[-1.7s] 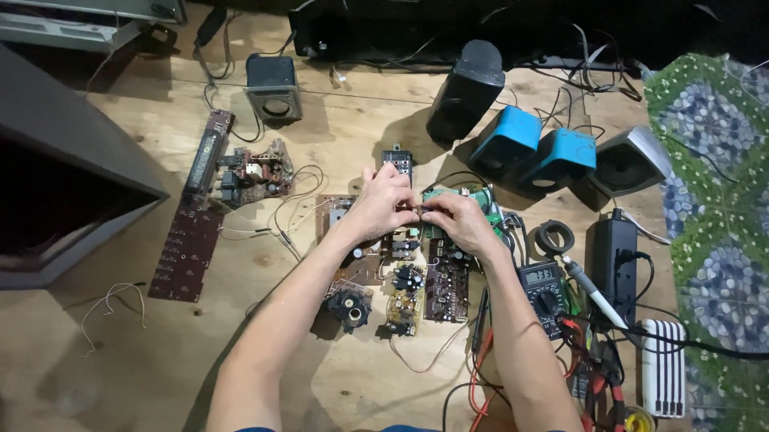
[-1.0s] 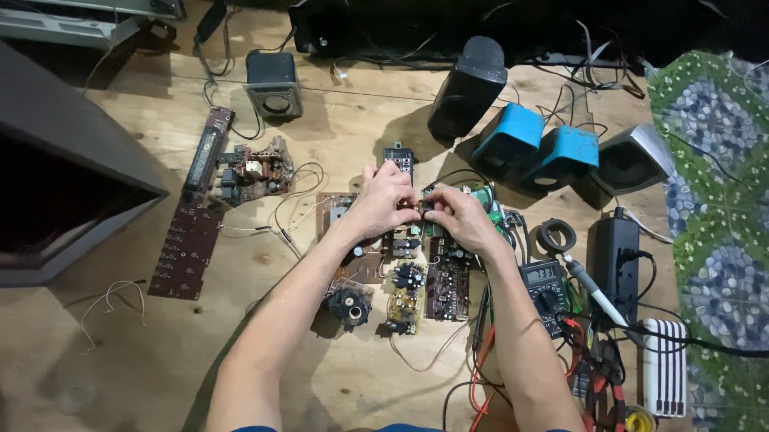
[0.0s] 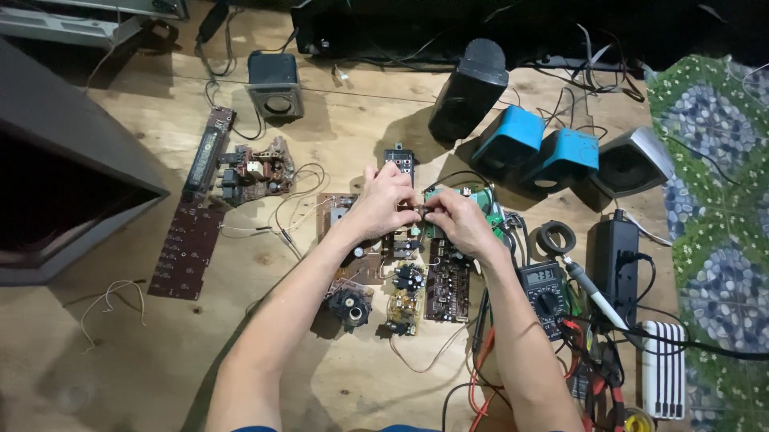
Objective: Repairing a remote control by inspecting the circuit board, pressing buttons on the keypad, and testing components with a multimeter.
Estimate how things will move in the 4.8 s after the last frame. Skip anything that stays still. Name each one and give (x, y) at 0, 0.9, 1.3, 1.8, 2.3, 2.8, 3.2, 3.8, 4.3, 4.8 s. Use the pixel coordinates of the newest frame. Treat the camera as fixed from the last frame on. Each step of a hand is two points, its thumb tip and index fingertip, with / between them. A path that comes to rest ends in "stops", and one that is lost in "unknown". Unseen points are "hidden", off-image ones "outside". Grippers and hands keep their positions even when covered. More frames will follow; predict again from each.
left hand: (418, 220)/(410, 210) (421, 219)/(410, 210) (420, 219)/(409, 210) (419, 220)/(409, 211) (419, 219)/(409, 209) (397, 189)/(393, 185) (382, 237)/(379, 228) (381, 208)/(377, 195) (368, 200)/(367, 184) (366, 194)/(368, 181)

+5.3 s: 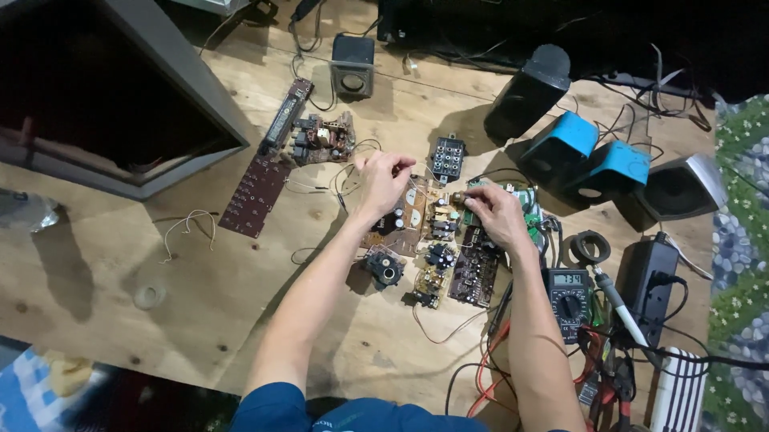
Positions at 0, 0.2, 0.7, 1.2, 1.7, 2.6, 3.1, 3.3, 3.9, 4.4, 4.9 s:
left hand: (411, 171)/(416, 164) (409, 169)/(414, 163) (407, 171)/(418, 168) (410, 170)/(418, 167) (413, 175)/(421, 168) (451, 204)/(447, 192) stops

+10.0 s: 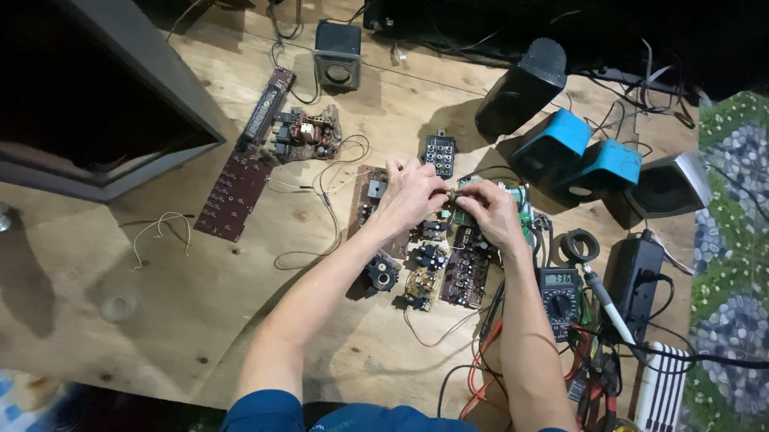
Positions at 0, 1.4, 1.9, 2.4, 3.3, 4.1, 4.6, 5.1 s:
left hand: (442, 196)/(443, 193) (442, 196)/(443, 193) (441, 195)/(444, 192) (441, 196)/(445, 193) (443, 195)/(444, 192) (412, 168)/(411, 165) (416, 169)/(413, 164) (421, 167)/(416, 159)
right hand: (458, 202)/(460, 192) (457, 205)/(458, 191) (456, 202)/(457, 188) (457, 202)/(458, 189) (457, 201)/(456, 190) (459, 200)/(458, 188) (460, 201)/(459, 190) (467, 193)/(469, 177)

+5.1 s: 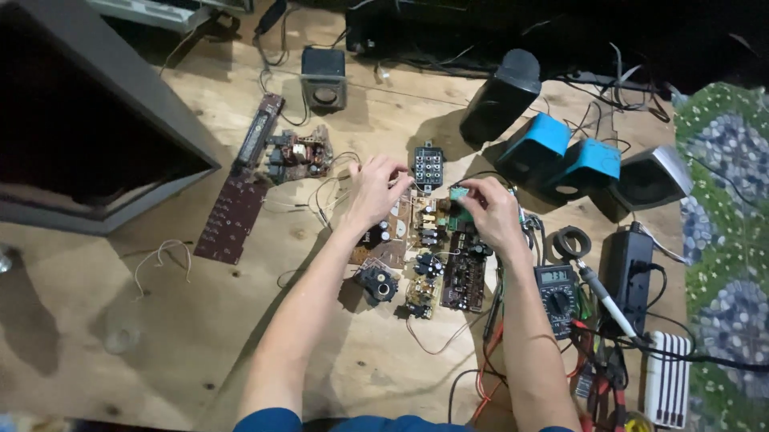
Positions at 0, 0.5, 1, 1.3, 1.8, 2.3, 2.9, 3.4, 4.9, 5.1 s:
left hand: (413, 179)/(407, 172) (426, 185)/(426, 156) (440, 183)/(439, 171) (448, 205)/(446, 193) (446, 206)/(441, 198) stops
right hand: (458, 201)/(459, 185) (445, 199)/(448, 182) (475, 196)/(470, 185) (466, 202)/(465, 195) (458, 204)/(457, 197) (455, 205)/(454, 198) stops

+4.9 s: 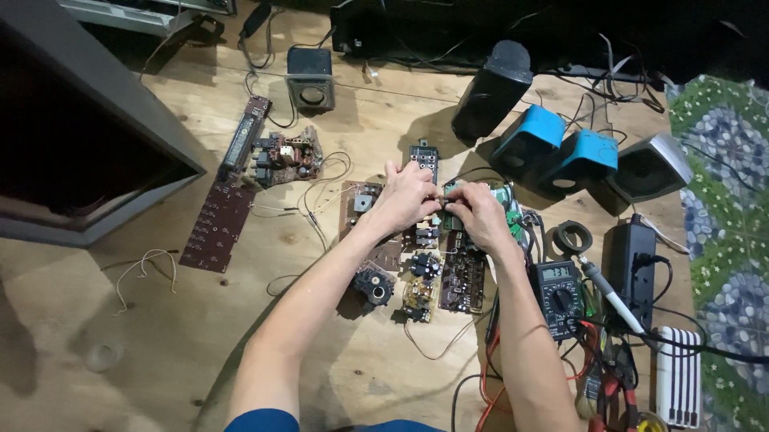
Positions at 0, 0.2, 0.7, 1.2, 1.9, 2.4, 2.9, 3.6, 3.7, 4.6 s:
left hand: (437, 205)/(432, 202) (437, 206)/(432, 201) (440, 202)/(433, 190) (458, 233)/(456, 210) (472, 352)/(473, 350) (464, 347)/(467, 347) (463, 349)/(465, 348) (453, 351)/(455, 346) (453, 350)/(455, 346) (467, 351)/(468, 351)
right hand: (447, 208)/(448, 198) (446, 208)/(448, 199) (490, 210)/(494, 194) (617, 320)/(626, 307) (633, 335)/(658, 321) (625, 338)/(620, 332) (614, 332)/(610, 326) (629, 305)/(640, 304) (635, 303)/(644, 302) (602, 329)/(621, 320)

